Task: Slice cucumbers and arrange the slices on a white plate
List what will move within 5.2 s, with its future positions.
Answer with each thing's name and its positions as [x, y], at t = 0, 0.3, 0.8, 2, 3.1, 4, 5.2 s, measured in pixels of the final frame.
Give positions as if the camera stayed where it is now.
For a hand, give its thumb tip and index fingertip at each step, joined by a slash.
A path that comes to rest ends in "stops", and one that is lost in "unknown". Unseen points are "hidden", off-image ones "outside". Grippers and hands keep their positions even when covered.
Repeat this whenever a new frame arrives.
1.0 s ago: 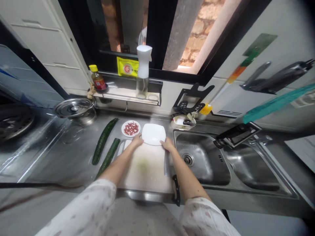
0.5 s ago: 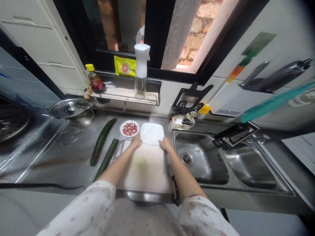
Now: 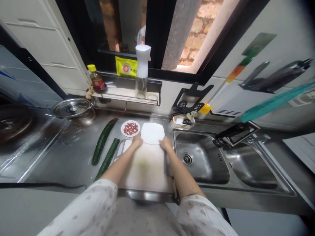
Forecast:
cucumber with cut end: [108, 157] [108, 157] [110, 153] [121, 164] [122, 167] [121, 168] [121, 169]
black-handled cleaver: [169, 172] [169, 172] [169, 172] [171, 174] [167, 170] [151, 167] [147, 166]
left hand: [141, 140]/[142, 134] [142, 139]/[141, 133] [115, 149]/[114, 141] [124, 168]/[128, 156] [127, 170]/[133, 160] [139, 164]/[143, 159] [139, 167]/[144, 161]
right hand: [160, 140]/[164, 138] [162, 140]/[167, 136] [178, 173]/[178, 168] [174, 179]/[174, 173] [166, 173]/[166, 171] [154, 172]/[153, 170] [150, 172]/[149, 169]

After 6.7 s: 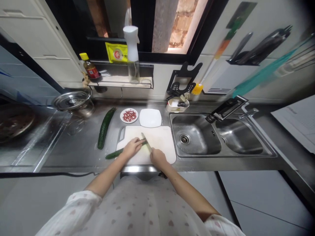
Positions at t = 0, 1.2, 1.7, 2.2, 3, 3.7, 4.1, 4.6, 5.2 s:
black-handled cleaver: [150, 147] [146, 141] [148, 145] [147, 143] [146, 143] [148, 146] [144, 140] [148, 147] [149, 148]
right hand: [153, 153]/[152, 152] [149, 147]/[148, 145] [151, 151]/[150, 150] [150, 149]/[149, 148] [150, 149]/[149, 148] [152, 151]/[150, 150] [148, 145]/[146, 144] [152, 152]/[150, 151] [153, 155]/[152, 154]

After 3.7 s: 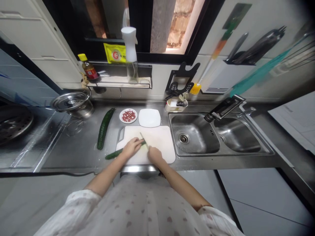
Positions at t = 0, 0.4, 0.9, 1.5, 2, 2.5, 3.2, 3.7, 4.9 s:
black-handled cleaver: [147, 146] [144, 140] [147, 146] [148, 148] [144, 140] [148, 147] [152, 148] [153, 146] [154, 149]
thin cucumber slice: hidden hidden hidden hidden hidden hidden hidden [149, 142] [141, 137]
right hand: [151, 151]/[149, 150] [147, 145]/[146, 144] [151, 152]/[149, 151] [153, 155]/[151, 153] [148, 146]/[147, 145] [152, 152]/[150, 151] [157, 153]/[156, 153] [160, 152]/[158, 144] [161, 153]/[158, 147]

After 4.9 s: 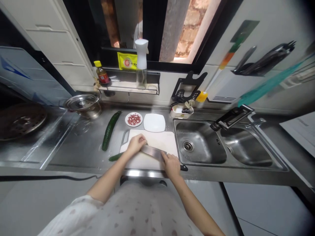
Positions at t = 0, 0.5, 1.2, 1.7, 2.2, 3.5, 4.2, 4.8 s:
black-handled cleaver: [157, 155] [160, 155] [161, 156] [161, 153] [157, 147] [150, 145] [153, 155] [151, 150]
thin cucumber slice: [145, 141] [133, 135] stops
left hand: [145, 141]/[144, 141] [132, 135]/[131, 134] [131, 131]/[131, 131] [133, 132]/[133, 131] [145, 147]/[146, 146] [145, 149]/[148, 146] stops
right hand: [164, 159]/[162, 152] [165, 161]/[164, 153] [168, 161]/[166, 154] [166, 157]/[165, 154] [159, 152]/[158, 152] [153, 152]/[152, 150] [158, 162]/[156, 160] [155, 155]/[153, 154]

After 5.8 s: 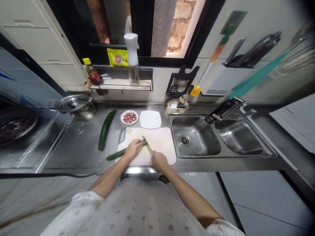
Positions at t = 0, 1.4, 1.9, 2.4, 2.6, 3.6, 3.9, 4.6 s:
black-handled cleaver: [150, 150] [146, 143] [147, 145] [147, 146] [146, 143] [147, 146] [146, 144] [148, 148]
right hand: [154, 156]/[153, 155] [150, 149]/[148, 147] [150, 150]/[148, 148] [151, 151]/[149, 150] [149, 149]/[148, 147] [151, 151]/[149, 150] [149, 148]/[147, 147] [153, 154]/[151, 153]

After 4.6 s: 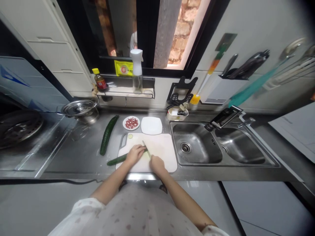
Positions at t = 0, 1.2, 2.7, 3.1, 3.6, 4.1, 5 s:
black-handled cleaver: [149, 153] [148, 152] [156, 157] [157, 160] [158, 159] [160, 157] [161, 156]
thin cucumber slice: hidden hidden [152, 153] [151, 154] [147, 146] [133, 138] [133, 136]
left hand: [143, 151]/[146, 148] [143, 151]/[146, 148] [143, 145]/[144, 141] [152, 155]/[152, 152] [144, 146]/[145, 146] [131, 138]/[131, 139] [131, 136]/[131, 136]
right hand: [153, 160]/[151, 159] [151, 157]/[150, 156] [164, 162]/[163, 155] [162, 164]/[161, 156] [165, 166]/[163, 157] [166, 163]/[165, 156] [166, 163]/[165, 156]

